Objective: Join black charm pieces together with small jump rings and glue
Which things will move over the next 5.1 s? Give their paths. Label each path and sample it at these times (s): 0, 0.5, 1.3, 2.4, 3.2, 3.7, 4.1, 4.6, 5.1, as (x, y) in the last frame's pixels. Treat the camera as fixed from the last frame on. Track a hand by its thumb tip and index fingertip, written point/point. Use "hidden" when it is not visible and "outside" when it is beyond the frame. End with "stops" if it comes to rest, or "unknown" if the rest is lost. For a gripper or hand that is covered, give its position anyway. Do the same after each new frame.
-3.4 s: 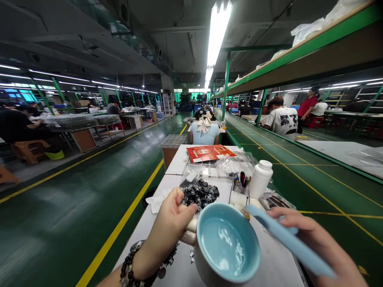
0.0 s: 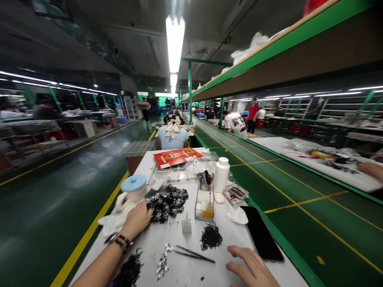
small needle-tip glue bottle: (187, 226) (187, 226) (188, 230) (196, 239) (195, 243) (194, 244) (196, 241) stops
black and silver charm piece: hidden hidden hidden (176, 247) (176, 246) (178, 253) (178, 255) (182, 275) (168, 269)
left hand: (154, 206)/(150, 202) (149, 213)/(148, 208) (152, 207)/(150, 207) (182, 253)/(181, 251) (181, 261)/(183, 247) (185, 276)/(187, 254) (185, 276)/(185, 257) outside/(188, 276) outside/(176, 267)

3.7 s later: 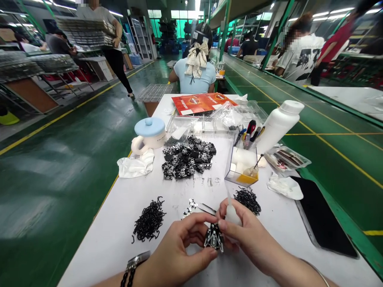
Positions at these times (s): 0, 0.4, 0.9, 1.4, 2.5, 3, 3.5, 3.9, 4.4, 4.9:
small needle-tip glue bottle: (232, 218) (236, 215) (237, 215) (234, 213) (212, 229) (214, 240) (209, 270) (210, 256) (203, 252) outside
black and silver charm piece: (214, 238) (212, 235) (214, 252) (196, 244) (197, 262) (197, 262) (197, 262) (197, 262) (197, 262) hidden
crumpled white tissue: (136, 165) (136, 165) (136, 165) (136, 165) (174, 186) (191, 203) (189, 205) (184, 202) (136, 180) (199, 227)
left hand: (218, 255)/(219, 224) (216, 249)/(215, 223) (211, 265)/(217, 242) (195, 249)/(202, 229) (131, 188)/(142, 194) (190, 221)/(194, 208) unknown
right hand: (217, 221)/(222, 218) (225, 215)/(227, 210) (226, 213)/(229, 211) (224, 204)/(227, 209) (209, 247)/(207, 248) (208, 250)/(203, 254) (214, 279)/(201, 279) (206, 276)/(197, 271) (205, 271)/(203, 266) outside

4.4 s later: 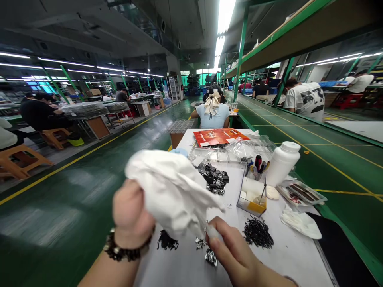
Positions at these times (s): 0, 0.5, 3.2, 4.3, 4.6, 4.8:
small needle-tip glue bottle: (214, 234) (229, 251) (246, 226) (243, 236) stops
crumpled white tissue: (172, 191) (208, 233) (228, 227) (224, 225) (226, 218) (226, 217)
left hand: (161, 172)/(167, 167) (215, 214)/(216, 221) (230, 210)/(225, 203) (230, 212)/(231, 210) (230, 211)/(230, 210) (229, 210)/(228, 211)
right hand: (214, 240)/(214, 249) (228, 241)/(214, 266) (239, 234)/(238, 232) (228, 235)/(239, 239) (232, 231)/(239, 231) (232, 232)/(239, 233)

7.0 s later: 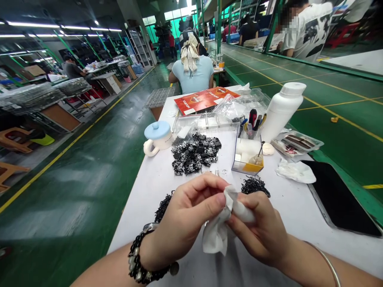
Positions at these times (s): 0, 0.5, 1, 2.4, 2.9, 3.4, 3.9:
small needle-tip glue bottle: (243, 211) (240, 209) (237, 201) (231, 185) (243, 184) (259, 177) (260, 218)
black and silver charm piece: (211, 222) (211, 222) (211, 222) (211, 222) (210, 221) (214, 211) (218, 217)
crumpled white tissue: (220, 222) (213, 201) (140, 151) (163, 162) (160, 163) stops
left hand: (228, 199)/(231, 193) (210, 186)/(204, 184) (127, 133)/(120, 125) (163, 165)/(164, 162) (210, 230)/(212, 214) (212, 220)/(214, 202) (219, 228)/(215, 210)
right hand: (232, 211)/(238, 210) (226, 211)/(234, 208) (224, 201)/(232, 198) (225, 188)/(232, 181) (238, 186)/(244, 183) (259, 174)/(257, 183) (251, 218)/(257, 229)

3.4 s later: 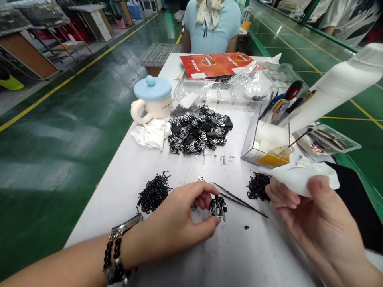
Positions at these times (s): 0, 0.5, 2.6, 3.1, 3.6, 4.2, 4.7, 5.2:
small needle-tip glue bottle: (301, 179) (308, 246) hidden hidden hidden (222, 156) stops
black and silver charm piece: (218, 207) (223, 217) (224, 219) (224, 219) (225, 221) (239, 263) (240, 272) (231, 239)
left hand: (214, 219)/(219, 197) (224, 233)/(219, 207) (224, 235)/(219, 212) (225, 235)/(219, 211) (228, 238)/(220, 213) outside/(237, 250) outside/(242, 260) (235, 264)/(232, 229)
right hand: (308, 176)/(291, 185) (298, 246)/(291, 254) unknown

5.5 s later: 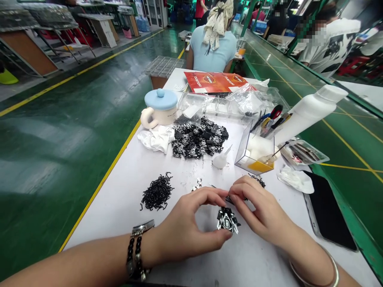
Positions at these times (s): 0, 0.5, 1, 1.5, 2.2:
black and silver charm piece: (227, 221) (222, 211) (223, 218) (225, 219) (227, 227)
left hand: (230, 240)/(226, 210) (225, 225)/(222, 202) (226, 236)/(224, 207) (226, 238)/(223, 208) (227, 246)/(228, 215)
right hand: (235, 197)/(231, 199) (236, 194)/(234, 193) (238, 199)/(236, 193) (237, 198)/(236, 197) (237, 202)/(238, 194)

